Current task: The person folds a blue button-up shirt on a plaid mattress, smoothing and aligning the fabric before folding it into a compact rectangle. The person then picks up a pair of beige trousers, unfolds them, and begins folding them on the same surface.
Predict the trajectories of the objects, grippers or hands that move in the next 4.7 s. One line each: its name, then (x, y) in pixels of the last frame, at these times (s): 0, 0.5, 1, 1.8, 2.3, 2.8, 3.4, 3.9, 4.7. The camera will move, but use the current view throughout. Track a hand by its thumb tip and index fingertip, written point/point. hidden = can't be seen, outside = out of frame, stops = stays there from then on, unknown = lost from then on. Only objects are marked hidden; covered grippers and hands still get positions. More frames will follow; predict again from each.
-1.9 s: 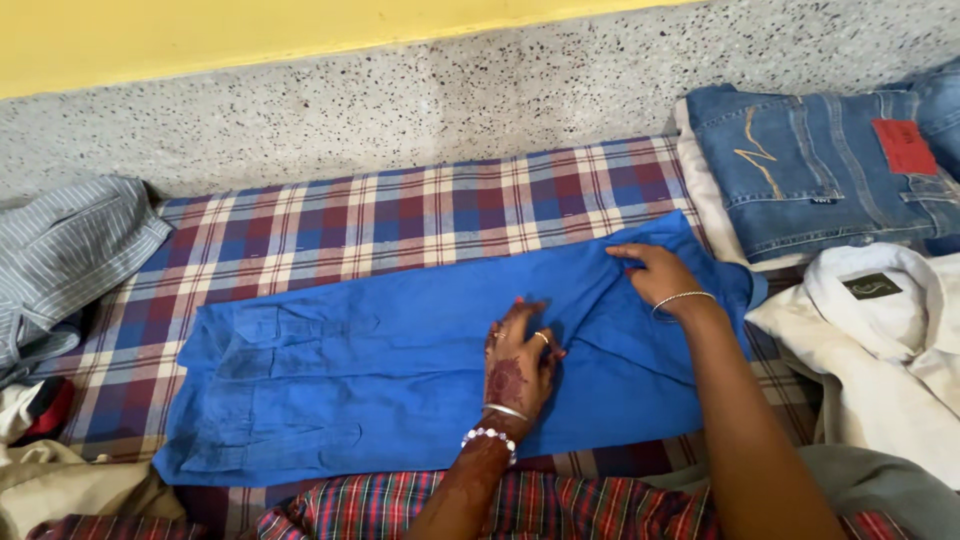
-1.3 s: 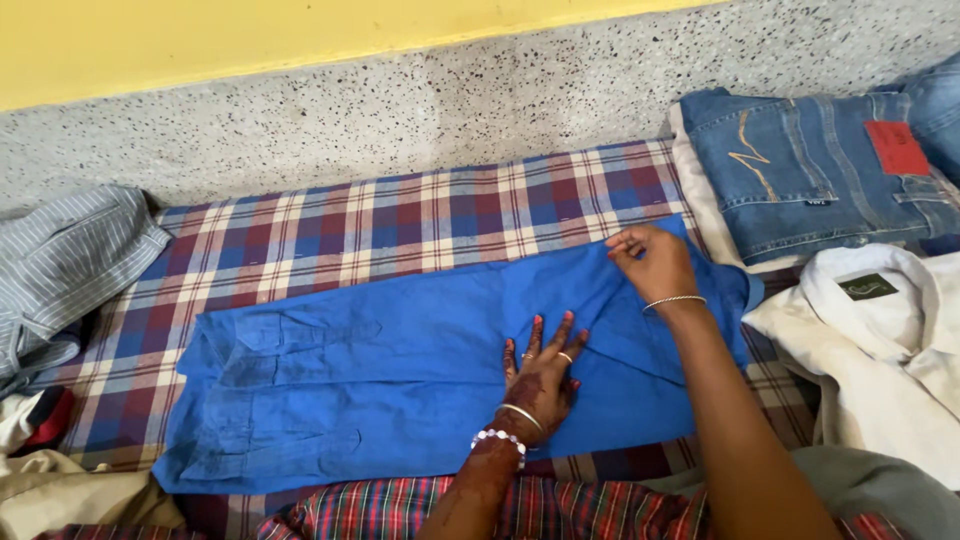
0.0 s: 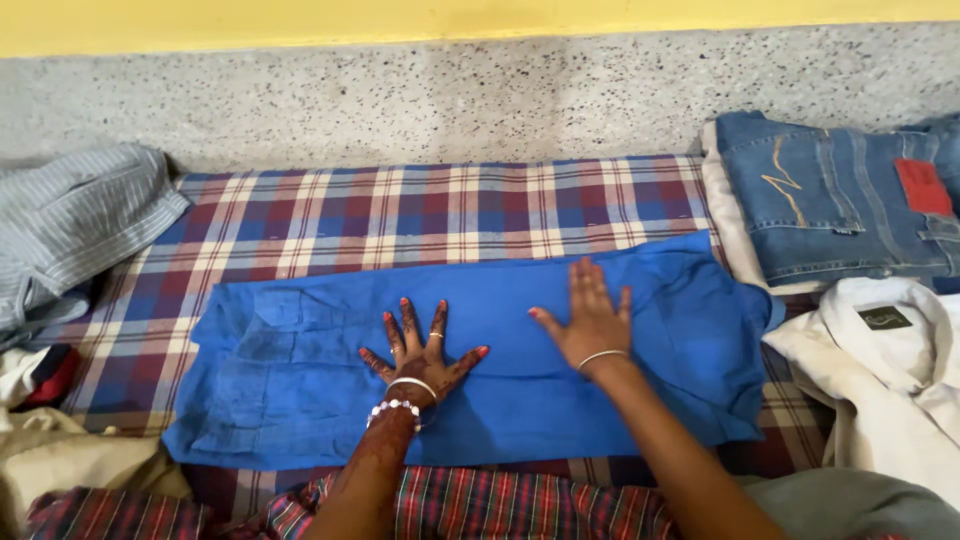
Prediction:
left hand: (487, 350)/(440, 302) (492, 368)/(440, 304) (494, 369)/(441, 303) (491, 377)/(441, 307) (320, 365)/(310, 336) (273, 336)/(261, 318) (380, 332)/(372, 301) (376, 360)/(383, 327) (358, 341)/(366, 317)
right hand: (533, 308)/(578, 262) (533, 305)/(574, 249) (525, 321)/(567, 270) (527, 347)/(560, 297) (530, 356)/(562, 303) (528, 347)/(557, 303) stops

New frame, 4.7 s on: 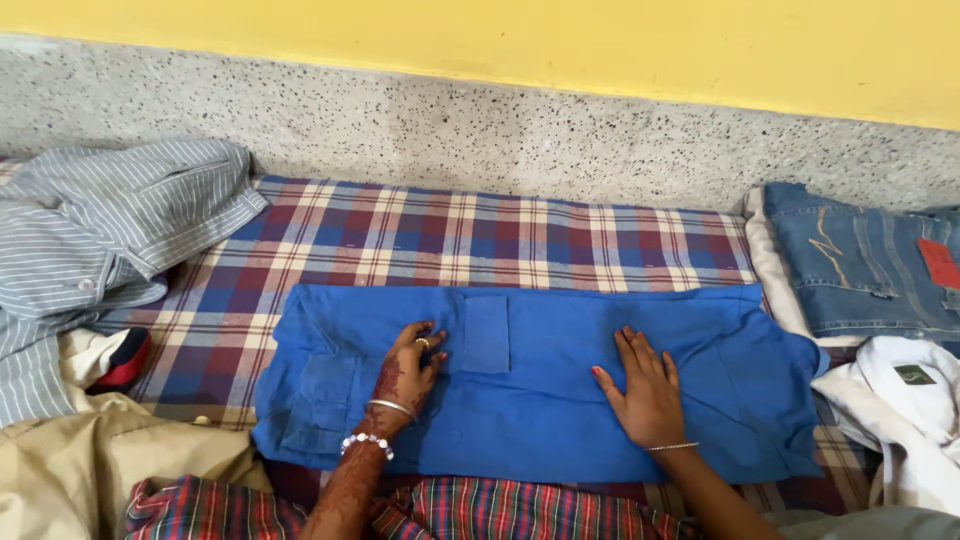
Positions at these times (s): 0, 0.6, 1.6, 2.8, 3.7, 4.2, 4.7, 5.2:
left hand: (434, 353)/(444, 331) (434, 349)/(437, 322) (423, 355)/(427, 320) (337, 378)/(315, 357) (492, 403)/(484, 371) (458, 365)/(453, 345) (467, 379)/(450, 331) (461, 375)/(437, 329)

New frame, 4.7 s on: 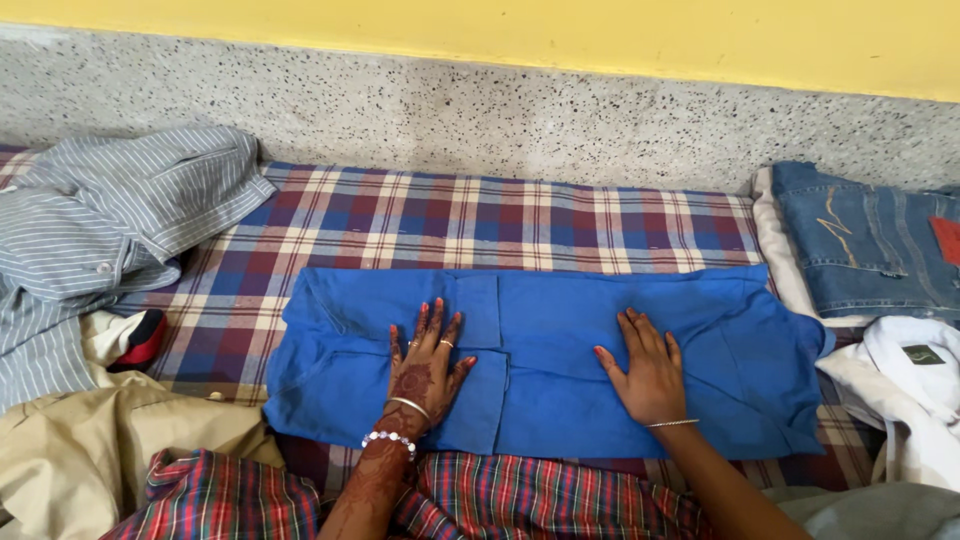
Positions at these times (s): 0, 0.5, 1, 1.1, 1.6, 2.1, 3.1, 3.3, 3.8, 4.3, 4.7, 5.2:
left hand: (473, 357)/(456, 311) (467, 353)/(443, 309) (474, 365)/(441, 312) (475, 365)/(441, 312) (473, 367)/(440, 313) (470, 369)/(436, 314) (469, 366)/(435, 313) (465, 366)/(432, 320) (380, 353)/(340, 322) (376, 349)/(297, 320) (366, 361)/(311, 326) (541, 400)/(529, 364)
right hand: (598, 351)/(625, 314) (601, 344)/(625, 312) (505, 332)/(514, 294) (507, 335)/(525, 292) (565, 339)/(598, 292) (673, 338)/(712, 299) (619, 363)/(621, 322) (619, 362)/(619, 322) (621, 364)/(623, 327) (625, 371)/(626, 330) (707, 448)/(690, 409) outside/(770, 529)

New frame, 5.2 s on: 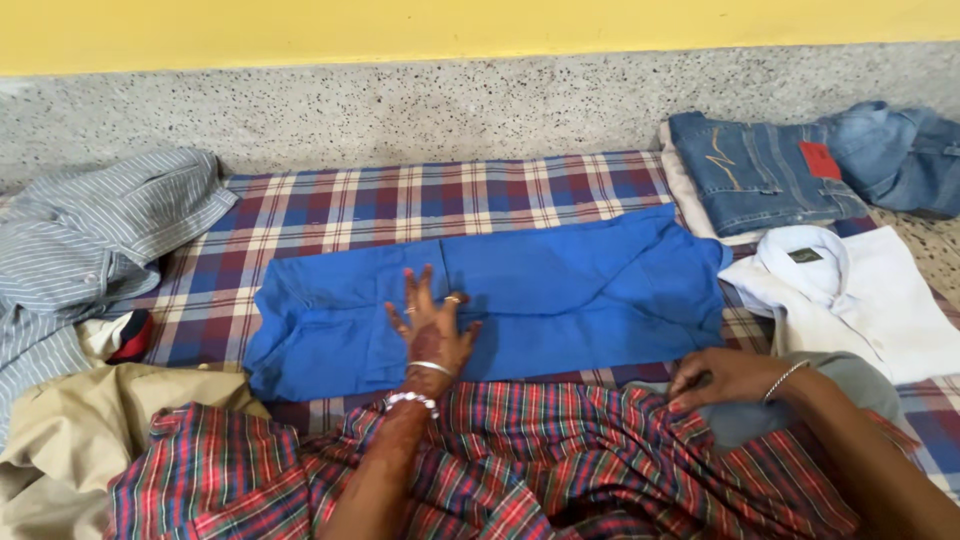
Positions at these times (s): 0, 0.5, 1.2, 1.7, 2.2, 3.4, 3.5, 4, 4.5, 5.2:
blue button-up shirt: (489, 305) (489, 305) (489, 305) (494, 309) (493, 309) (493, 309) (493, 309) (495, 306) (508, 300) (573, 295)
left hand: (479, 330)/(466, 304) (653, 384)/(627, 349) (662, 406)/(670, 361) (608, 348)/(597, 321) (471, 315)/(447, 264) (296, 316)/(252, 313) (298, 303)/(257, 321) (320, 303)/(294, 303) (327, 280)/(310, 283) (500, 266)/(484, 255)
right hand: (680, 408)/(676, 402) (711, 339)/(707, 345) (723, 367)/(734, 347) (688, 292)/(726, 255) (587, 298)/(601, 246) (573, 312)/(582, 270) (572, 313)/(583, 270) (573, 312)/(582, 271) (572, 325)/(585, 279) (568, 325)/(584, 273)

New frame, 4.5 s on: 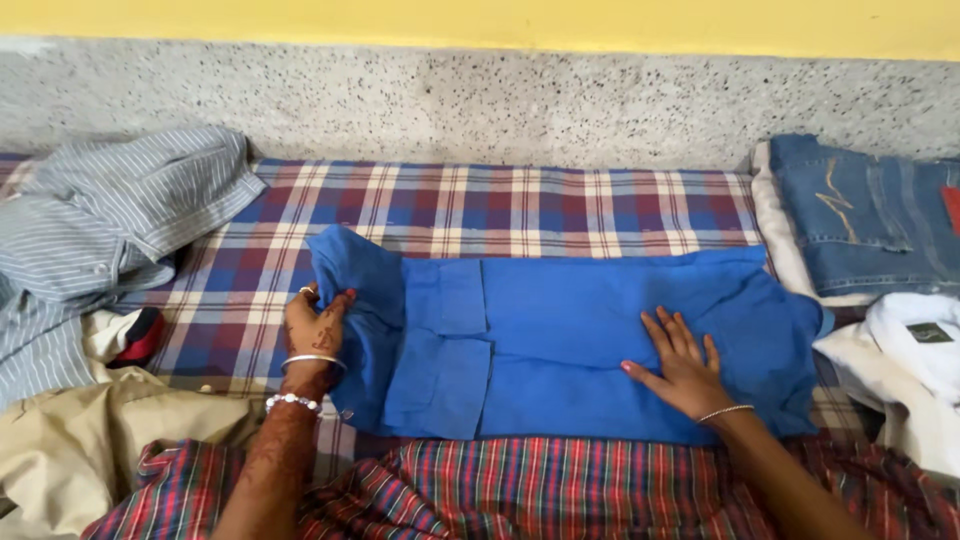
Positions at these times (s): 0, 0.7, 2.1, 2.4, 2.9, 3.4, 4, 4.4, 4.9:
blue button-up shirt: (558, 345) (633, 340) (634, 345) (631, 345) (639, 337) (638, 340) (638, 341) (634, 344) (630, 342)
left hand: (351, 292)/(332, 291) (550, 293)/(532, 277) (521, 342)/(508, 302) (522, 346)/(510, 305) (509, 337)/(511, 305) stops
right hand: (625, 370)/(647, 315) (622, 373)/(647, 311) (609, 364)/(617, 338) (612, 354)/(621, 344) (603, 330)/(614, 278) (616, 325)/(620, 318) (620, 336)/(628, 335) (636, 325)/(623, 320) (611, 354)/(626, 344)

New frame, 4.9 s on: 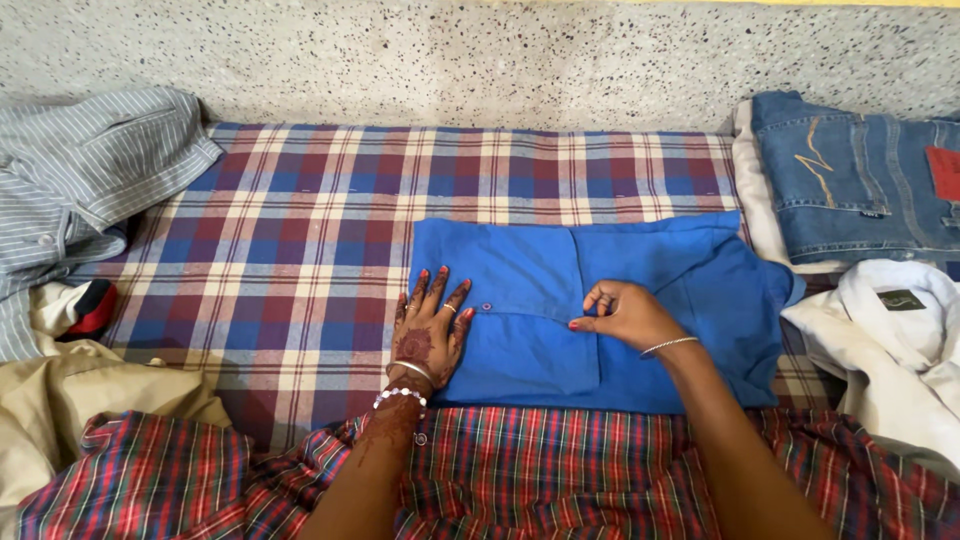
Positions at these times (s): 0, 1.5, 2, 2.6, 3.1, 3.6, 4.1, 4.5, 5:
blue button-up shirt: (594, 315) (594, 322) (594, 322) (594, 322) (597, 322) (594, 319) (528, 313) (531, 314) (564, 312)
left hand: (471, 312)/(468, 280) (477, 321)/(470, 283) (484, 323)/(466, 284) (433, 289)/(425, 271) (437, 292)/(438, 259) (429, 266)/(428, 235) (354, 268)/(346, 241) (375, 238)/(393, 247) (466, 210)/(462, 186)
right hand: (575, 327)/(591, 317) (604, 325)/(593, 300) (676, 333)/(663, 301) (654, 336)/(660, 291) (652, 336)/(656, 289) (655, 332)/(662, 286) (649, 330)/(659, 282) (632, 350)/(641, 292) (670, 313)/(665, 286)

